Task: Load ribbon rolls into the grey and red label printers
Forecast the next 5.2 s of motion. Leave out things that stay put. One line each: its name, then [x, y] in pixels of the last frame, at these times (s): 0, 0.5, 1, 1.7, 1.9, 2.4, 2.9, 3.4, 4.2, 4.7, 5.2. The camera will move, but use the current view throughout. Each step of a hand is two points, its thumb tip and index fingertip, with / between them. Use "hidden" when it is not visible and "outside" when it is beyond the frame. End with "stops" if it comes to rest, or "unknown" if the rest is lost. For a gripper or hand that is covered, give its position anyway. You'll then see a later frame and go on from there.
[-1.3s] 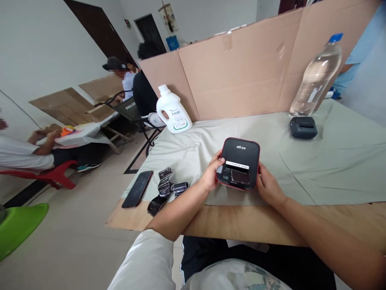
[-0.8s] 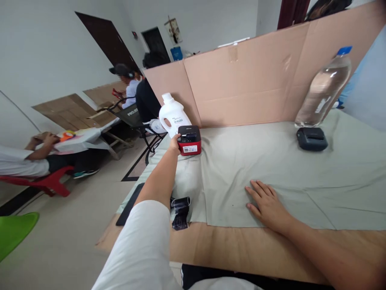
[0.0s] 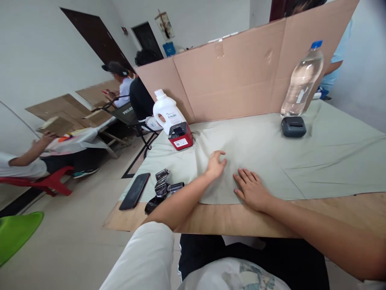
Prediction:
grey label printer: [293, 126] [293, 126] [286, 127] [231, 168] [235, 171] [238, 172] [237, 173] [238, 174] [234, 172] stops
left hand: [224, 159]/[225, 155] [234, 177]/[235, 170] [233, 176]/[235, 169] [231, 172]/[221, 152] [234, 175]/[224, 153] [227, 171]/[226, 155] [227, 171]/[227, 156] [227, 173]/[228, 158] [221, 171]/[226, 162] [222, 171]/[226, 163] [223, 164]/[224, 159]
right hand: [236, 189]/[234, 176] [269, 139]/[276, 129] [278, 133]/[293, 125] [238, 171]/[242, 154] [237, 174]/[245, 155] [238, 175]/[246, 156] [246, 167]/[244, 157] [249, 161]/[246, 160] [242, 170]/[240, 162] [233, 170]/[234, 166] [233, 167]/[233, 161]

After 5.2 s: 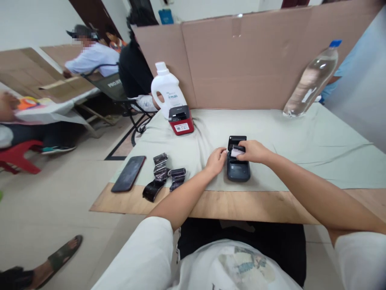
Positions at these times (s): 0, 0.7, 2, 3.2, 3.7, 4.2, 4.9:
black ribbon roll: [177, 176] hidden [243, 161] [248, 171] [248, 171] [248, 171] hidden
white roll with black strip: [238, 151] [189, 180] [189, 176] stops
left hand: [228, 154]/[229, 148] [184, 182]/[192, 174] [238, 160]/[242, 154] [236, 155]/[232, 149] [245, 161]/[239, 146] [246, 159]/[240, 148] [232, 147]/[230, 151]
right hand: [238, 157]/[238, 152] [233, 178]/[231, 177] [249, 171]/[250, 159] [253, 163]/[250, 158] [252, 164]/[250, 150] [253, 164]/[253, 149] [234, 175]/[246, 148]

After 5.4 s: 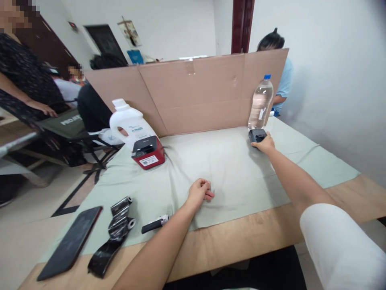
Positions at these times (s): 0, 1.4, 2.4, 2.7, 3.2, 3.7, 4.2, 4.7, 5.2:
red and black label printer: [148, 152] [148, 153] [213, 180] [211, 181] [209, 179] [215, 182] stops
left hand: [209, 183]/[209, 184] [162, 147]/[143, 147] [225, 189]/[208, 179] [196, 173]/[195, 176] [188, 173]/[197, 167] [196, 181]/[201, 172] [199, 189]/[199, 164] [201, 187]/[202, 163] [200, 181]/[201, 167]
right hand: [251, 145]/[268, 133] [265, 174]/[268, 167] [265, 175]/[267, 168] [261, 175]/[263, 170] [222, 188]/[224, 169] [220, 202]/[229, 170] [219, 205]/[217, 198] [220, 202]/[216, 197] [227, 203]/[223, 189]

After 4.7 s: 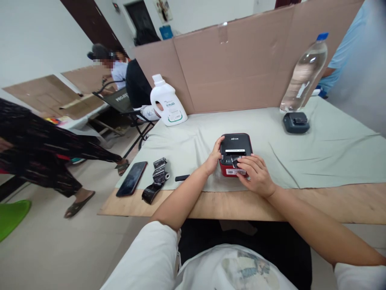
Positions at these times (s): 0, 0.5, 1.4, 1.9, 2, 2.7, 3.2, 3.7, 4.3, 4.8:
black ribbon roll: [160, 164] [160, 164] [160, 164] [161, 159] [161, 158] [164, 149] [239, 152] [236, 156] [237, 164] hidden
black ribbon roll with white core: hidden [235, 153] [212, 151] [169, 168] [168, 168] [169, 164] stops
left hand: [222, 157]/[225, 136] [222, 151]/[224, 140] [210, 150]/[213, 142] [168, 166]/[172, 159] [167, 165]/[171, 157] [163, 151]/[165, 143] [235, 152]/[239, 146] [234, 137]/[240, 137] [224, 150]/[230, 144] [227, 158]/[229, 149]
right hand: [239, 172]/[236, 166] [246, 172]/[243, 159] [259, 156]/[256, 150] [257, 158]/[253, 152] [256, 157]/[253, 152] [257, 157]/[254, 151] [243, 177]/[247, 157] [243, 170]/[240, 162] [244, 168]/[242, 165] [239, 169]/[244, 151]

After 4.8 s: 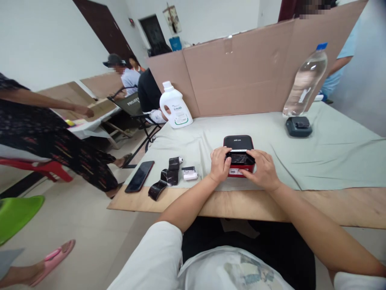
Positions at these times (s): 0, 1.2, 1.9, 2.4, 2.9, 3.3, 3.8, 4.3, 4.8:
red and black label printer: [239, 156] [236, 158] [192, 125] stops
grey label printer: [299, 126] [299, 126] [299, 126] [299, 126] [299, 126] [297, 125] [255, 141] [233, 159] [240, 162]
left hand: [230, 158]/[232, 150] [222, 153]/[224, 146] [183, 121]/[187, 120] [208, 132]/[208, 129] [232, 162]/[234, 160] [235, 165]/[236, 164] [234, 157]/[234, 152] [235, 162]/[226, 145] [230, 162]/[230, 146]
right hand: [241, 168]/[246, 152] [249, 167]/[244, 155] [241, 175]/[237, 169] [240, 176]/[236, 168] [259, 149]/[262, 140] [286, 134]/[300, 124] [258, 147]/[262, 136] [242, 158]/[245, 147] [241, 160]/[247, 147]

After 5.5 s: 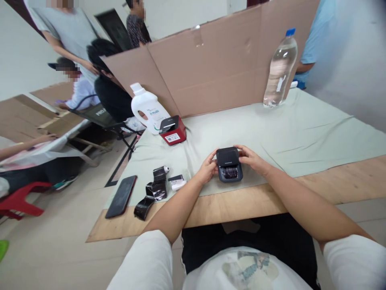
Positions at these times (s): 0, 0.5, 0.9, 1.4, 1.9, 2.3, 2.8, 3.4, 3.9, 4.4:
black ribbon roll: [230, 172] [230, 172] [230, 172] [230, 172] [234, 166] [234, 167] [180, 175] [169, 186] hidden hidden
white roll with black strip: [177, 183] [177, 183] [177, 183] [177, 183] [177, 183] [177, 183] [177, 183] [177, 183] [185, 193] [200, 182]
left hand: [220, 162]/[219, 149] [222, 163]/[222, 152] [217, 164]/[222, 155] [214, 158]/[218, 153] [228, 164]/[226, 161] [228, 162]/[228, 156] [182, 169]/[183, 162] [170, 184]/[175, 176] [182, 205]/[188, 186] [202, 184]/[205, 180]
right hand: [237, 158]/[232, 147] [238, 147]/[242, 156] [237, 150]/[237, 155] [236, 153]/[237, 157] stops

